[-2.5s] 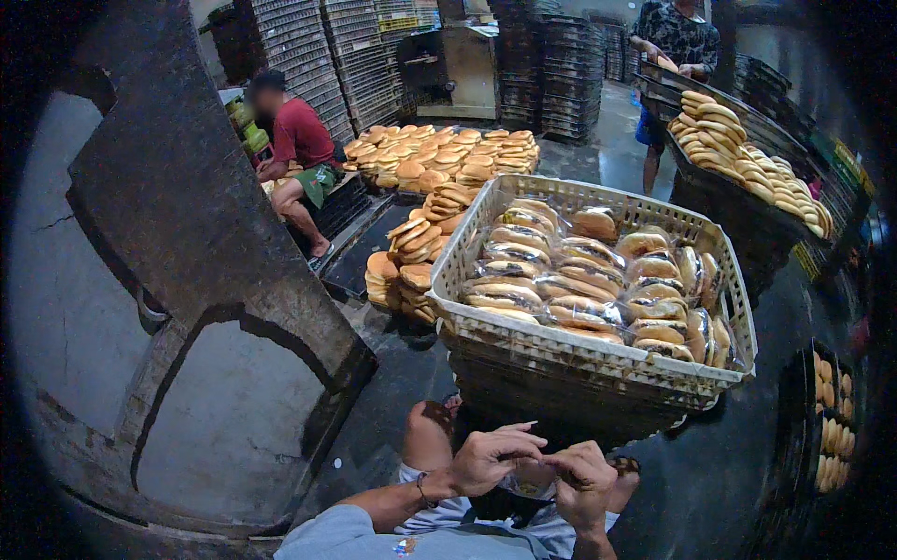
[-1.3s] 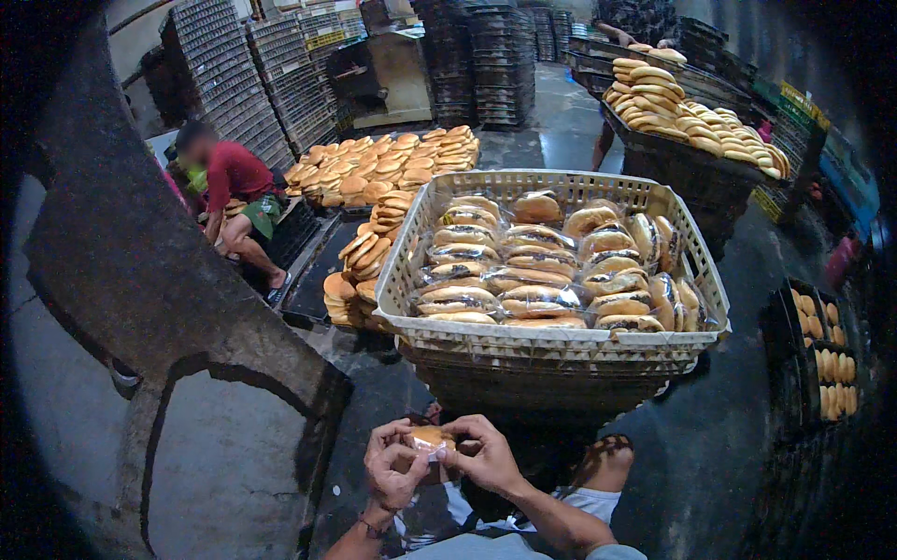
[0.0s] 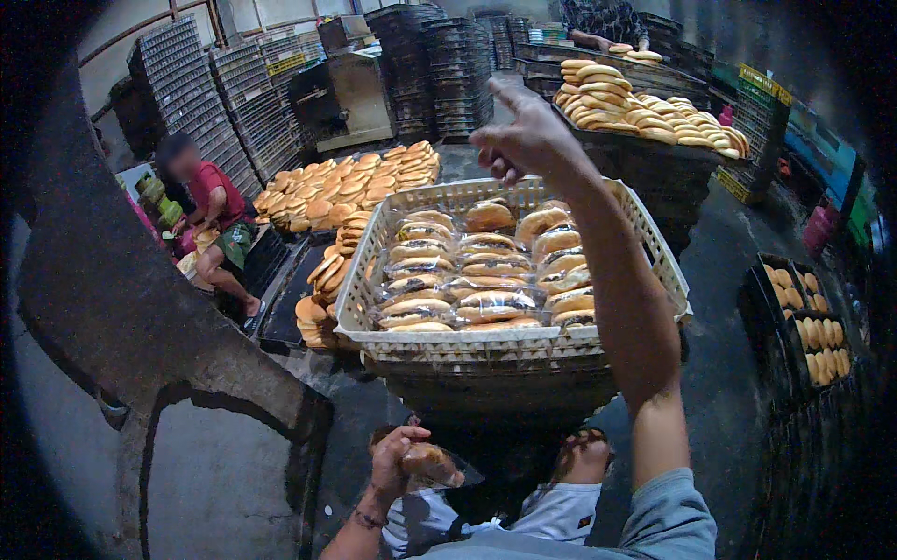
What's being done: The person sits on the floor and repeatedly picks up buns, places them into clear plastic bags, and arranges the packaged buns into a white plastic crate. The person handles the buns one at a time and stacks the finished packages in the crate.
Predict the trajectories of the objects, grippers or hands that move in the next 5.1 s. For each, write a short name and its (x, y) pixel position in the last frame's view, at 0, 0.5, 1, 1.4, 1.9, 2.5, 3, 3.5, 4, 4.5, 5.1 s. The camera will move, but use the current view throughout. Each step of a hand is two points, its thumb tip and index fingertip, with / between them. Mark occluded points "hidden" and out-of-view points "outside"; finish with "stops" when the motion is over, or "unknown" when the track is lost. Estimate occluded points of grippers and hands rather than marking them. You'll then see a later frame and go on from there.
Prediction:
filled bun in clear plastic bag: (432, 465) (437, 467) (459, 466) (464, 463) (450, 449) (437, 439) (432, 427) (382, 417) (378, 431) (423, 435) (432, 432)
left hand: (403, 437)/(423, 432) (417, 443)/(434, 437) (444, 440)/(458, 437) (448, 441)/(463, 437) (432, 425)/(449, 423) (414, 408)/(432, 410) (402, 392)/(428, 394) (351, 391)/(374, 386) (354, 389)/(379, 384) (394, 403)/(417, 395) (409, 402)/(428, 396)
right hand: (480, 135)/(503, 86) (512, 172)/(528, 88) (608, 410)/(597, 384) (554, 425)/(551, 420) (587, 434)/(588, 428) (579, 443)/(579, 444) (585, 479)/(581, 484) (594, 498)/(594, 501) (590, 484)/(599, 484) (591, 489)/(592, 491) (586, 502)/(586, 502)

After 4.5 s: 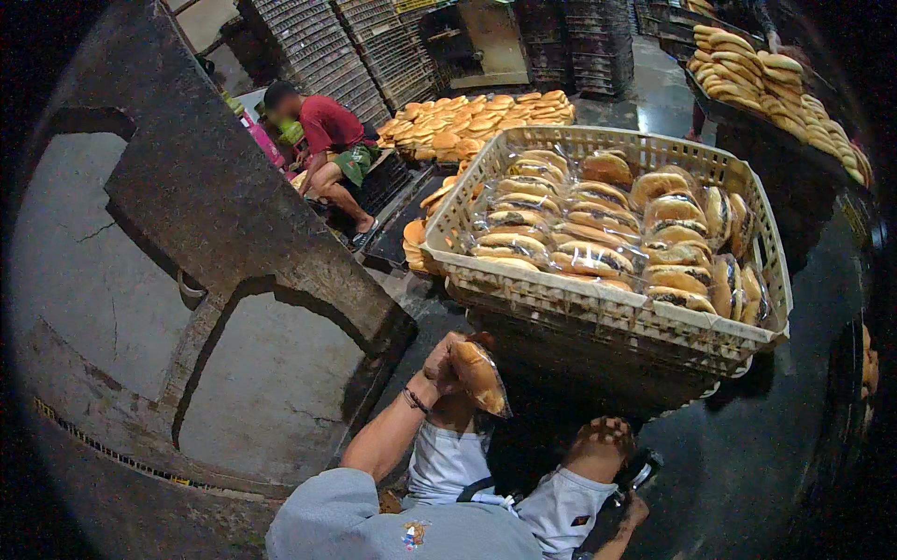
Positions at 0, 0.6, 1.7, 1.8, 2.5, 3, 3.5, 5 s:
filled bun in clear plastic bag: (478, 377) (487, 376) (459, 352) (459, 359) (459, 364) (465, 335) (584, 332) hidden
left hand: (459, 336)/(485, 334) (475, 339)/(496, 338) (440, 326)/(470, 301) (436, 334)/(466, 301) (426, 341)/(454, 296) (422, 292)/(459, 298) (459, 394)/(521, 370) (483, 404)/(494, 393)
right hand: (624, 493)/(625, 496) (613, 505)/(613, 505) (472, 549)/(483, 402) (455, 543)/(461, 399) (507, 405)/(486, 330) (517, 404)/(475, 371) (593, 353)/(619, 294) (517, 164)/(520, 131)

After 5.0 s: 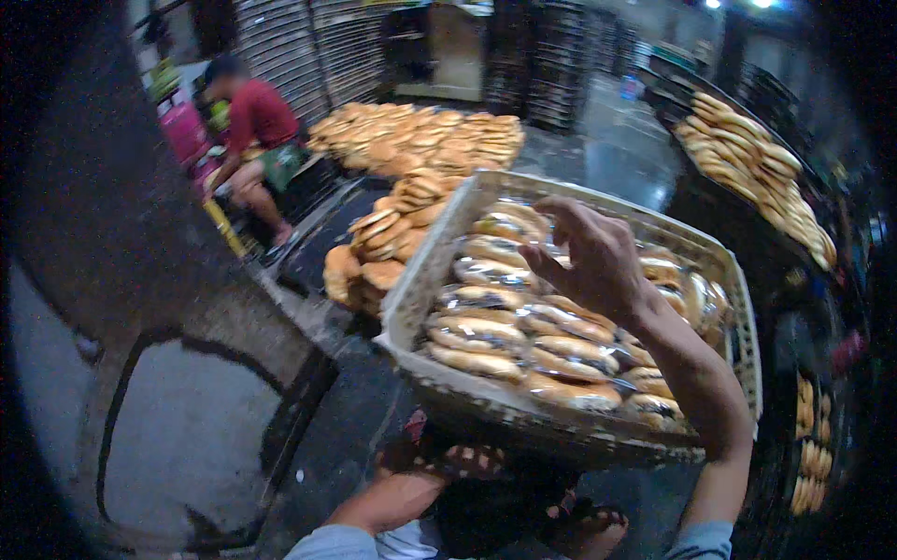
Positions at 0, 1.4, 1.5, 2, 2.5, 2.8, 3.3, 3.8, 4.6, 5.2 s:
filled bun in clear bag with yellow label: hidden (591, 234) (607, 224) (560, 556) outside outside (529, 527) (538, 522) (567, 532) (581, 546)
left hand: (444, 494)/(449, 475) (529, 485)/(540, 459) (529, 486)/(542, 460) (501, 553)/(547, 503) (487, 495)/(501, 486) outside/(514, 525) (507, 538)/(515, 490) (538, 538)/(534, 469) outside/(587, 498) outside/(592, 523)
right hand: (522, 250)/(535, 206) (635, 231)/(640, 231) (656, 216)/(657, 217) (584, 558)/(594, 541) outside (503, 551)/(498, 529) (557, 542)/(564, 529) (563, 532)/(564, 530) (612, 532)/(585, 537) outside/(633, 523)

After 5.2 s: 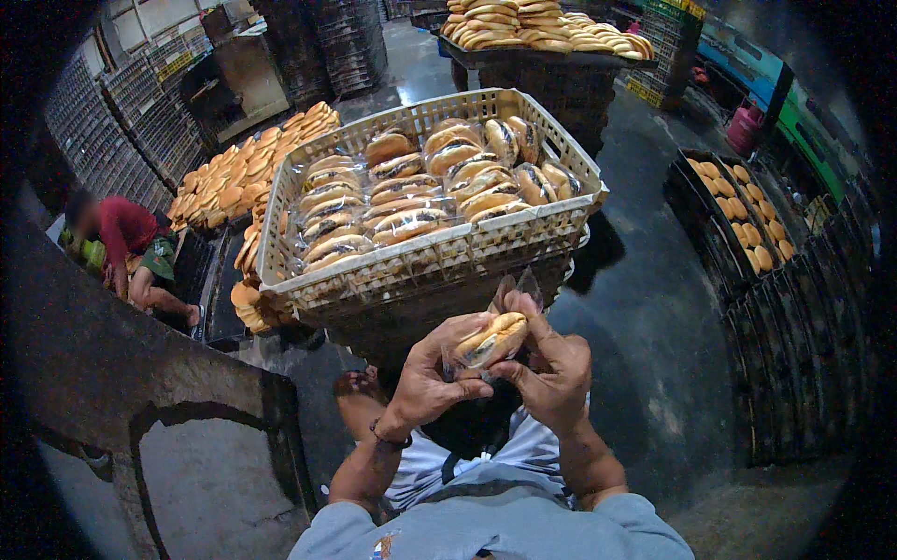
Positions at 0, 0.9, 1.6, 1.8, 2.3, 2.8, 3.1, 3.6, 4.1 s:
filled bun in clear bag with yellow label: (489, 343) (475, 407) (473, 417) (478, 414) (469, 417) (450, 406) (405, 398) (387, 397) (399, 386)
left hand: (493, 398)/(485, 320) (463, 365)/(475, 369) (481, 411)/(484, 387) (481, 403)/(483, 388) (474, 401)/(474, 368) (434, 390)/(437, 377) (395, 372)/(370, 340) (396, 422)/(395, 417) (398, 386)/(406, 362)
right hand: (491, 371)/(519, 301) (499, 402)/(491, 376) (502, 399)/(494, 392) (503, 391)/(519, 382) (487, 405)/(495, 396) (456, 391)/(456, 378) (418, 383)/(405, 369) (413, 414)/(415, 400) (418, 381)/(417, 376)

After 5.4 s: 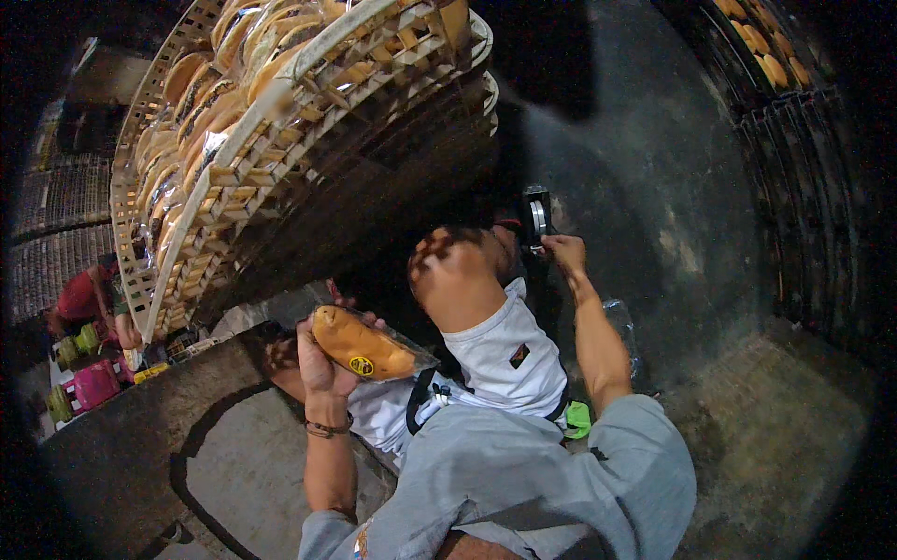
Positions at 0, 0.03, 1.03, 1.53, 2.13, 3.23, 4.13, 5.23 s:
filled bun in clear bag with yellow label: (362, 344) (361, 340) (273, 398) (164, 474) (166, 504) (159, 409) (140, 92) (156, 97)
left hand: (309, 313)/(344, 298) (309, 312)/(345, 297) (261, 336)/(282, 301) (177, 404)/(178, 357) (183, 428)/(166, 376) (186, 374)/(197, 326) (309, 322)/(292, 303) (319, 320)/(303, 303)
right hand: (542, 237)/(544, 243) (543, 241)/(545, 246) (545, 205)/(545, 175) (349, 511)/(243, 393) (261, 446)/(184, 381) (283, 363)/(207, 358) (203, 42)/(173, 39) (229, 76)/(185, 78)

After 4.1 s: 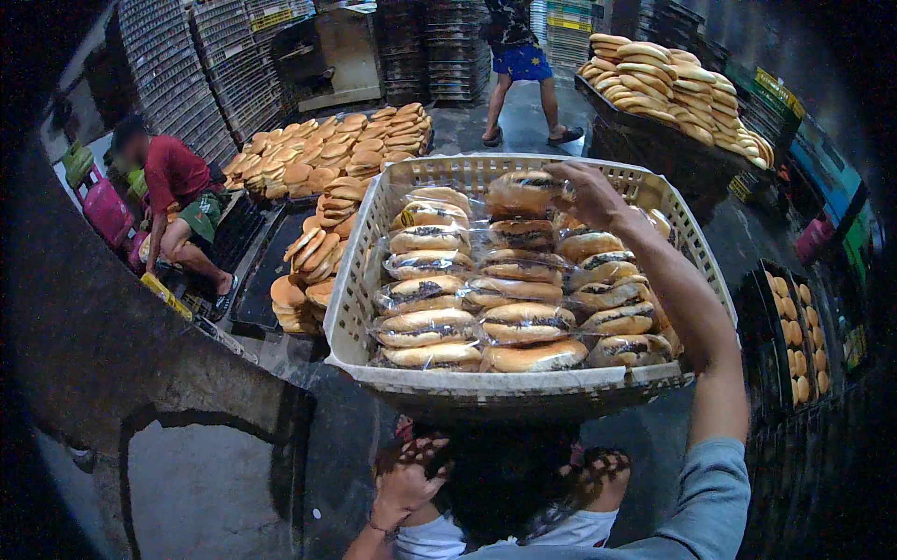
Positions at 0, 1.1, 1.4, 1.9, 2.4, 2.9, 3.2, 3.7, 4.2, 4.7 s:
filled bun in clear bag with yellow label: (524, 266) (524, 266) (524, 266) (524, 265) (584, 276) (576, 505) (557, 492) (526, 515) (539, 478) (551, 492)
left hand: (450, 464)/(443, 441) (452, 467)/(445, 445) (453, 462)/(444, 445) (457, 461)/(448, 438) (454, 448)/(437, 409) (486, 489)/(514, 463) (460, 465)/(463, 435) (516, 513)/(514, 464) (525, 495)/(520, 423) (544, 523)/(544, 436)
right hand: (556, 203)/(545, 170) (541, 245)/(502, 195) (526, 235)/(504, 203) (568, 259)/(567, 255) (588, 219)/(587, 201) (610, 463)/(618, 457) (585, 492)/(583, 487) (561, 490)/(569, 469) (578, 460)/(574, 457) (597, 470)/(571, 472)

